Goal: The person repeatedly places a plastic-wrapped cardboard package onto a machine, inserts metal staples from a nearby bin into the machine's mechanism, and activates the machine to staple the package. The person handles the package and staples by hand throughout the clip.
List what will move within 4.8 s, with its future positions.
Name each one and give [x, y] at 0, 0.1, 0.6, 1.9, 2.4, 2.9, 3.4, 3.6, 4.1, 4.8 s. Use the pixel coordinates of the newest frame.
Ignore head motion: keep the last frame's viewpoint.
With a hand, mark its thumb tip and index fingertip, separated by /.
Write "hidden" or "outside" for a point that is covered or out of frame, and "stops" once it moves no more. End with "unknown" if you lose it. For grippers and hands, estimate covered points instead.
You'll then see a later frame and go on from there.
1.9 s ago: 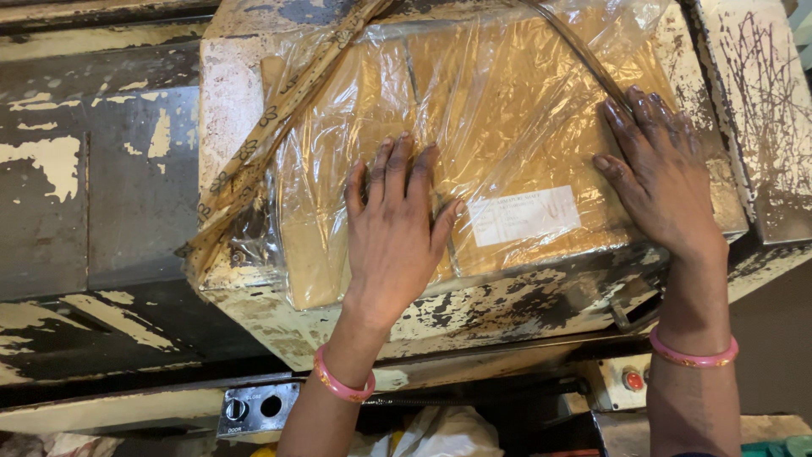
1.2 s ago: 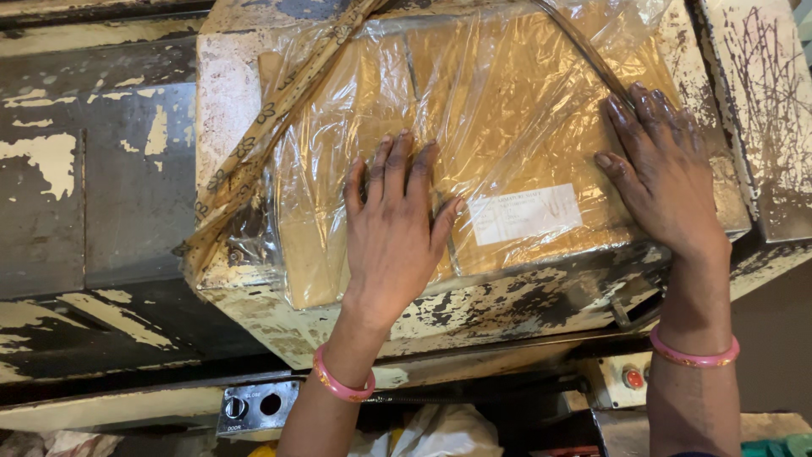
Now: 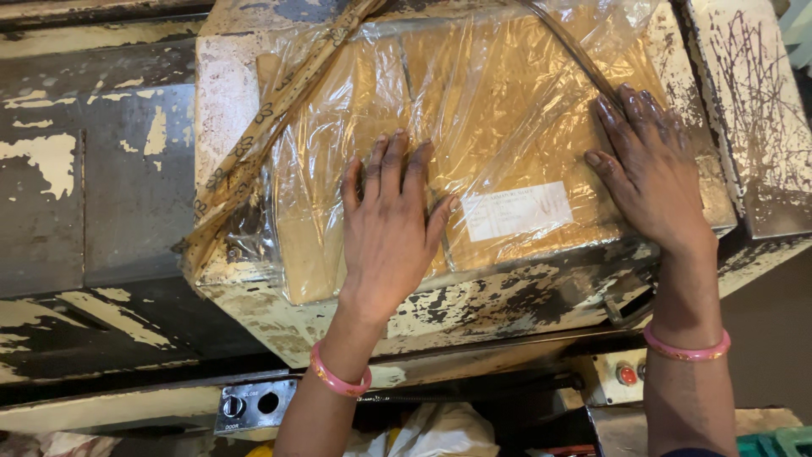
sliding machine door with plastic-covered cardboard: [466, 169] [466, 169] [466, 169] [466, 169] [497, 228] [456, 179] [356, 150] [335, 151] [304, 148] [284, 159]
metal pin: hidden hidden hidden hidden hidden [706, 445] [665, 338] [610, 289] [520, 161] [494, 123]
left hand: [453, 197]/[420, 142] [453, 196]/[420, 142] [452, 197]/[420, 141] [572, 289]/[581, 262] [657, 299]/[641, 275] [659, 275]/[649, 283] [549, 286]/[541, 286] [504, 293]/[502, 302] [486, 310]/[481, 331] [463, 325]/[460, 326]
right hand: [590, 155]/[603, 102] [591, 155]/[602, 103] [589, 153]/[605, 100] [625, 242]/[647, 209] outside [700, 451]/[698, 437] [675, 343]/[663, 332] [620, 289]/[604, 281] [509, 162]/[503, 153] [495, 116]/[491, 117]

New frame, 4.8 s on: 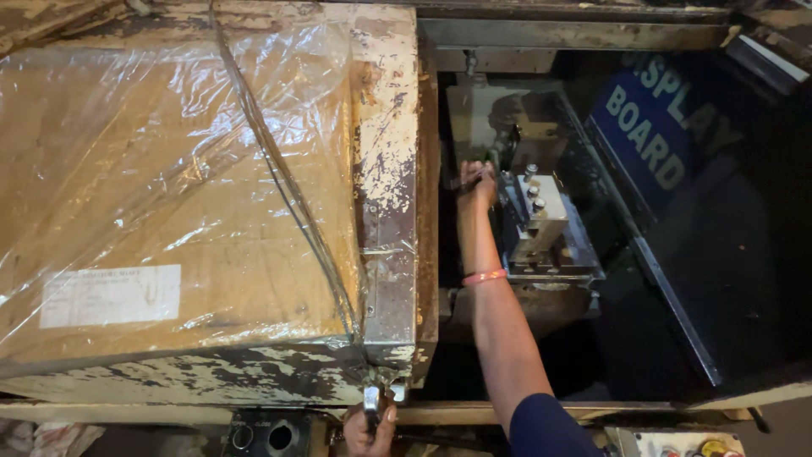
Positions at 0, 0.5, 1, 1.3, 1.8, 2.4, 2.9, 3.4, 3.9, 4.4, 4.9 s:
sliding machine door with plastic-covered cardboard: [146, 228] [154, 225] [161, 224] [158, 229] [124, 249] [124, 249] [124, 249] [124, 249] [124, 249] [259, 274] [326, 253]
metal pin: [471, 182] [465, 188] [462, 185] [463, 189] [464, 195] [465, 202] [459, 165] [458, 169] [466, 197] [589, 431] hidden
metal pin: [483, 165] [462, 162] [462, 157] [456, 154] [441, 162] [425, 171] [418, 157] [437, 163] [447, 214] [447, 214] hidden
black rotary switch knob: [241, 438] [241, 438] [241, 438] [241, 438] [241, 438] [238, 448] outside [245, 452] [159, 439] stops
left hand: [390, 411]/[387, 411] [388, 411]/[387, 408] [382, 410]/[380, 412] [386, 411]/[385, 407] [395, 425]/[387, 415] [246, 443]/[232, 453] [244, 440]/[257, 456] [252, 454]/[237, 452] [353, 431]/[331, 399] [347, 424]/[315, 398] [484, 447]/[457, 400]
right hand: [487, 156]/[482, 156] [472, 150]/[459, 157] [465, 146]/[454, 156] [460, 152]/[453, 153] [459, 161]/[450, 157] [455, 159]/[451, 158] [445, 165]/[439, 166] [443, 166]/[447, 174] [460, 195]/[461, 200] [588, 449]/[589, 432] outside

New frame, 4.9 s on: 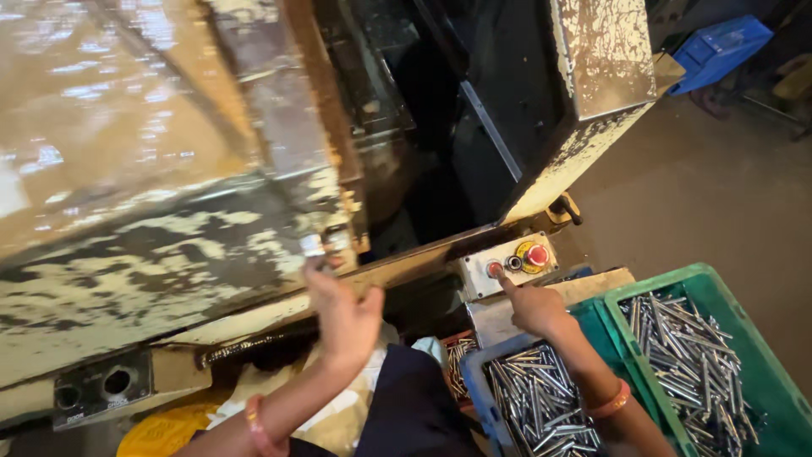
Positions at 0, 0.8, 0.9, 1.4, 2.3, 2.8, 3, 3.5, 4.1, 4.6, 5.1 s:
sliding machine door with plastic-covered cardboard: [95, 133] [185, 120] [175, 112] stops
left hand: [367, 285]/[330, 255] [451, 293]/[431, 226] [421, 296]/[410, 230] [13, 122]/outside outside outside outside outside stops
right hand: [519, 317]/[499, 267] [631, 285]/[638, 263] [589, 251]/[599, 224] [252, 36]/outside [249, 44]/outside [242, 43]/outside [241, 43]/outside [246, 46]/outside stops

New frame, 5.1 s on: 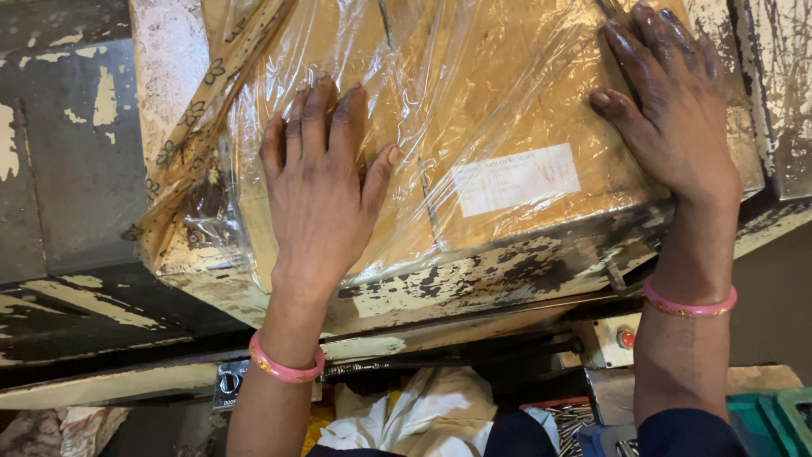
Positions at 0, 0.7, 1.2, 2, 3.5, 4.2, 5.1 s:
sliding machine door with plastic-covered cardboard: [452, 135] [452, 135] [452, 135] [452, 135] [452, 135] [432, 171] [403, 126]
left hand: [393, 150]/[352, 88] [396, 149]/[354, 89] [395, 150]/[354, 89] [395, 148]/[353, 88] [493, 205]/[489, 173] [665, 258]/[651, 246] [636, 248]/[613, 256]
right hand: [593, 97]/[616, 29] [596, 99]/[617, 31] [598, 97]/[619, 29] [595, 97]/[620, 31] [619, 188]/[647, 144] [641, 432]/[633, 407] [689, 378]/[681, 363]

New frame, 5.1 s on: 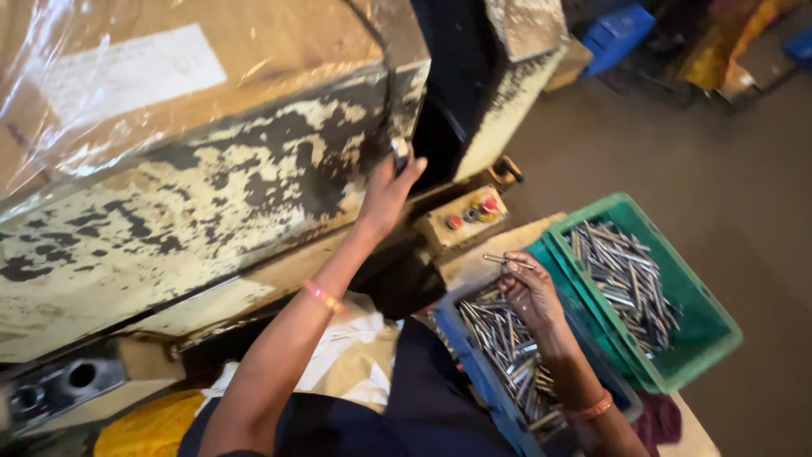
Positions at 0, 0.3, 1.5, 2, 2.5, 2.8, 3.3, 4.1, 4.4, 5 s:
sliding machine door with plastic-covered cardboard: [140, 89] [3, 90] outside outside outside outside outside stops
metal pin: hidden hidden [304, 45] [283, 48] [272, 61] [265, 68] [276, 46] [265, 58] [261, 54] [287, 62]
metal pin: [505, 260] [477, 191] outside outside outside outside outside outside outside outside
black rotary switch knob: [28, 399] [28, 399] [28, 399] [28, 399] [28, 399] [28, 399] [153, 354] [161, 406] [161, 398] [167, 341]
left hand: [422, 160]/[408, 174] [336, 201]/[337, 205] [266, 287]/[267, 290] [262, 292]/[263, 295] [258, 299]/[258, 301] [263, 302]/[263, 302] [172, 346]/[152, 356] [162, 397]/[183, 404] [171, 392]/[169, 408] [258, 295]/[228, 280]
right hand: [516, 266]/[510, 255] [486, 201]/[474, 197] [288, 34]/[292, 28] [280, 8]/[267, 20] [269, 18]/[260, 20] [247, 38]/[246, 34] [250, 25]/[257, 26] [238, 32]/[242, 40] [233, 37]/[244, 44] [266, 56]/[282, 64]

